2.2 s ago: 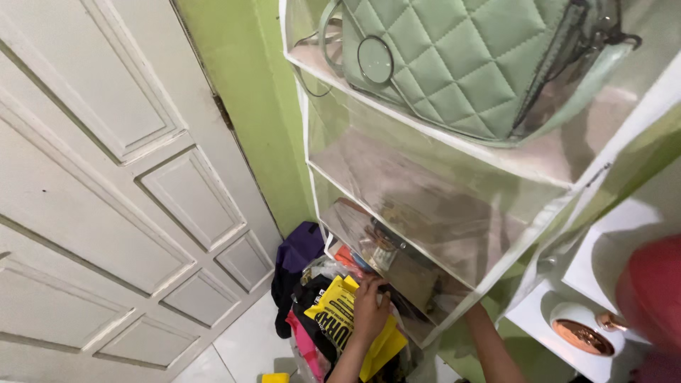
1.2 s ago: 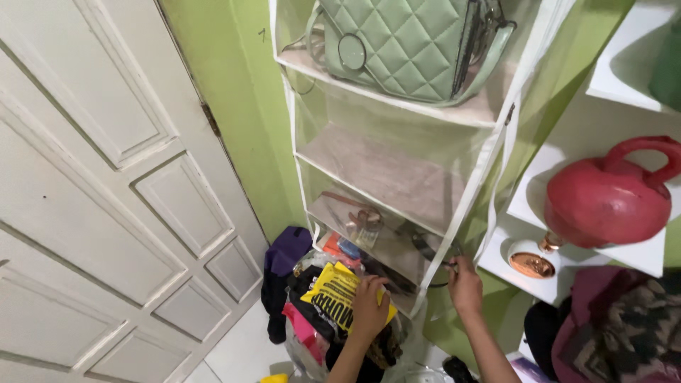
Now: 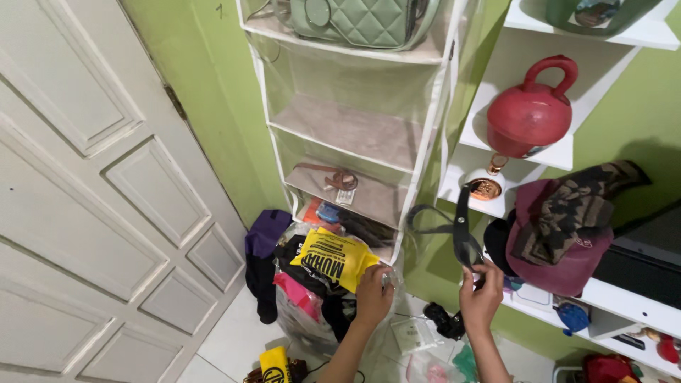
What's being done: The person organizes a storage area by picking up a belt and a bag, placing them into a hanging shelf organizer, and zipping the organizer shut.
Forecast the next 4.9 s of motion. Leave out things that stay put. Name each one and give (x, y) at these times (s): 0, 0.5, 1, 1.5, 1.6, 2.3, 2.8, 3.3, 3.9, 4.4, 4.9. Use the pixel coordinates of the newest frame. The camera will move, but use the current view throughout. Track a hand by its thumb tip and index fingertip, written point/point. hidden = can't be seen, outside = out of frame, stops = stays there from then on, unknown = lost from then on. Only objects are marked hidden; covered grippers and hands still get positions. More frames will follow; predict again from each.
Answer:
black belt: (461, 234) (457, 273) (423, 282) (365, 252) (347, 246) (318, 217) (311, 207) (306, 213) (347, 205) stops
yellow printed plastic bag: (333, 259) (333, 259) (333, 259) (333, 259) (333, 259) (313, 241) (314, 244) (312, 248) (318, 242) (327, 235) (335, 233)
left hand: (391, 285)/(389, 269) (396, 303)/(381, 274) (371, 302)/(362, 286) (337, 280)/(332, 271) (328, 273)/(322, 265) (305, 250)/(301, 244) (298, 243)/(294, 239) (302, 251)/(300, 244) (315, 252)/(309, 244) (332, 255)/(325, 245) (349, 258)/(344, 246)
right hand: (466, 268)/(477, 268) (460, 290)/(470, 289) (429, 295)/(439, 292) (394, 276)/(401, 271) (381, 275)/(389, 269) (356, 255)/(361, 247) (346, 246)/(350, 239) (339, 246)/(338, 238) (348, 252)/(349, 233) (361, 254)/(362, 238) (380, 255)/(380, 242)

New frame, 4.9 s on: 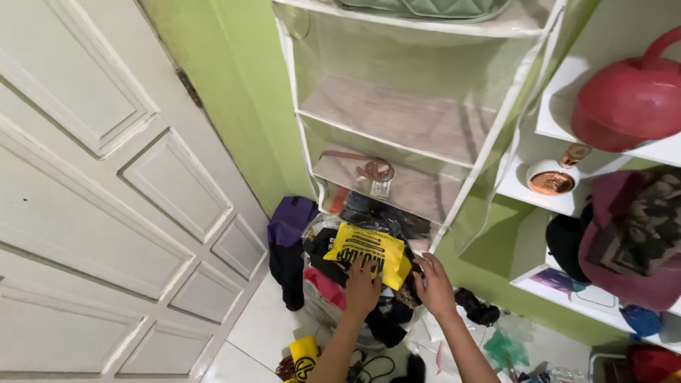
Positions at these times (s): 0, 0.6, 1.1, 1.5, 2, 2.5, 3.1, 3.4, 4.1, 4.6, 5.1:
silver foil pill packet: (380, 187) (380, 187) (380, 187) (380, 187) (380, 187) (380, 187) (380, 187) (380, 187) (380, 187) (383, 208) (389, 203)
yellow printed plastic bag: (368, 254) (358, 257) (359, 259) (351, 254) (351, 259) (359, 266) (368, 271) (370, 272) (369, 277) (366, 273) (363, 269)
left hand: (380, 276)/(374, 263) (406, 267)/(395, 252) (409, 263)/(395, 244) (401, 255)/(387, 235) (398, 242)/(380, 224) (394, 236)/(373, 221) (392, 238)/(368, 222) (391, 241)/(367, 225) (388, 245)/(364, 229) (388, 245)/(364, 229) (392, 242)/(371, 223)
right hand: (416, 275)/(417, 260) (444, 264)/(440, 252) (458, 250)/(450, 236) (459, 243)/(446, 223) (449, 227)/(433, 208) (420, 212)/(416, 202) (409, 205)/(404, 196) (399, 203)/(393, 193) (396, 203)/(390, 191) (404, 204)/(398, 192) (405, 204)/(399, 191)

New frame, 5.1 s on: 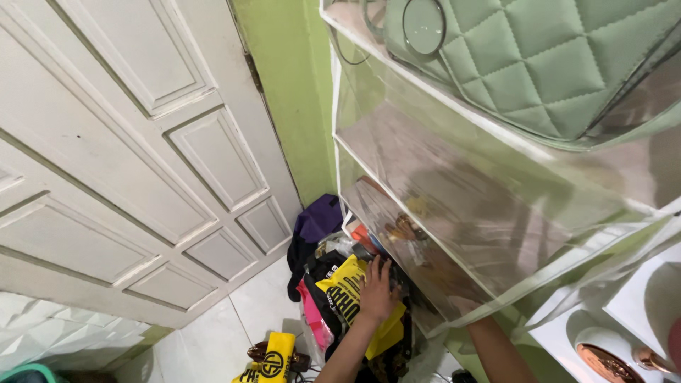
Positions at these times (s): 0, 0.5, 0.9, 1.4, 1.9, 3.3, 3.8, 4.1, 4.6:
silver foil pill packet: (413, 250) (413, 256) (420, 258) (439, 257) (477, 269) outside outside outside outside
yellow printed plastic bag: (355, 300) (350, 306) (350, 303) (355, 297) (362, 289) (381, 290) (380, 299) stops
left hand: (398, 289)/(387, 259) (399, 290)/(387, 261) (400, 289)/(388, 260) (407, 290)/(396, 260) (415, 292)/(406, 262) (440, 351)/(444, 328) (478, 371)/(476, 356) outside/(482, 381) outside
right hand: (432, 257)/(433, 241) (433, 259)/(435, 241) (436, 262)/(439, 243) (447, 262)/(452, 242) (476, 269)/(477, 257) (512, 356)/(516, 345) (511, 378)/(511, 362) outside/(516, 380) outside

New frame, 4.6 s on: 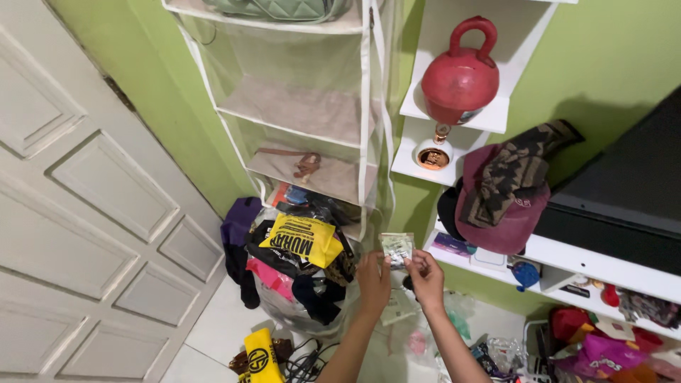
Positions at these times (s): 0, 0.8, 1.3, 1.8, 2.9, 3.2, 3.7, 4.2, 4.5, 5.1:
silver foil pill packet: (397, 250) (389, 284) (401, 304) (465, 335) (571, 382) outside outside outside outside outside
left hand: (388, 258)/(383, 257) (377, 294)/(373, 294) (387, 315)/(383, 313) (455, 348)/(450, 347) outside outside outside outside outside outside
right hand: (407, 261)/(411, 253) (399, 297)/(405, 288) (409, 317)/(415, 309) (472, 348)/(478, 339) outside outside outside outside outside outside

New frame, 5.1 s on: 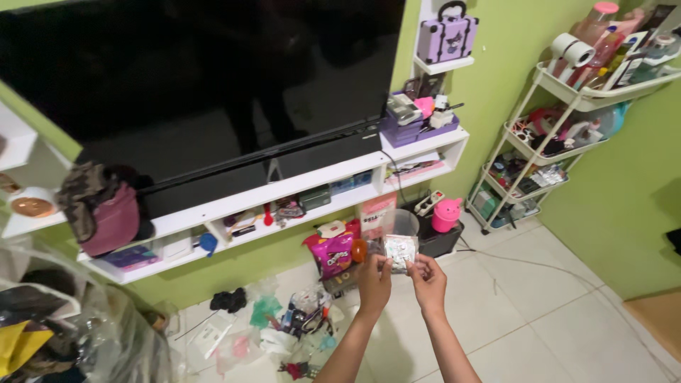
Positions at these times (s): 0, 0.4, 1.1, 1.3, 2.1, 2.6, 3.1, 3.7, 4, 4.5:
silver foil pill packet: (400, 252) (442, 238) (470, 224) (478, 219) (562, 206) (582, 190) (593, 168) (603, 166) (609, 168) (588, 181)
left hand: (391, 261)/(385, 263) (432, 246)/(427, 249) (460, 233)/(454, 237) (467, 227)/(460, 230) (548, 213)/(542, 215) (571, 199)/(561, 195) (593, 181)/(583, 184) (585, 176)/(583, 180) (595, 176)/(594, 183) (576, 200)/(569, 191)
right hand: (409, 264)/(412, 257) (448, 251)/(450, 244) (473, 241)/(476, 234) (479, 236)/(482, 230) (556, 222)/(559, 217) (575, 209)/(579, 205) (584, 192)/(586, 188) (601, 186)/(605, 179) (605, 188)/(605, 184) (588, 197)/(587, 194)

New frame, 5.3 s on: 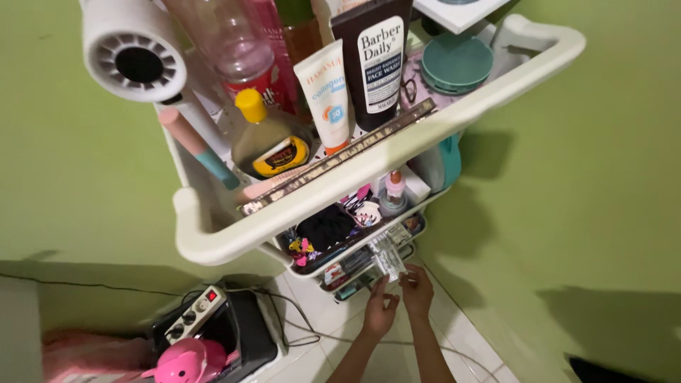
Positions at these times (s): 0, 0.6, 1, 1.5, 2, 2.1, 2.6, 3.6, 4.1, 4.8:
left hand: (397, 295)/(388, 272) (391, 276)/(380, 255) (390, 271)/(383, 248) (393, 278)/(383, 259) (402, 299)/(388, 272) (404, 304)/(391, 277) (416, 317)/(403, 290) (389, 348)/(381, 312) outside/(366, 359) outside
right hand: (402, 273)/(407, 264) (392, 262)/(398, 244) (384, 260)/(390, 245) (393, 266)/(400, 251) (400, 283)/(412, 265) (403, 285)/(415, 268) (419, 296)/(426, 274) (416, 321)/(426, 289) (412, 374)/(418, 345) outside

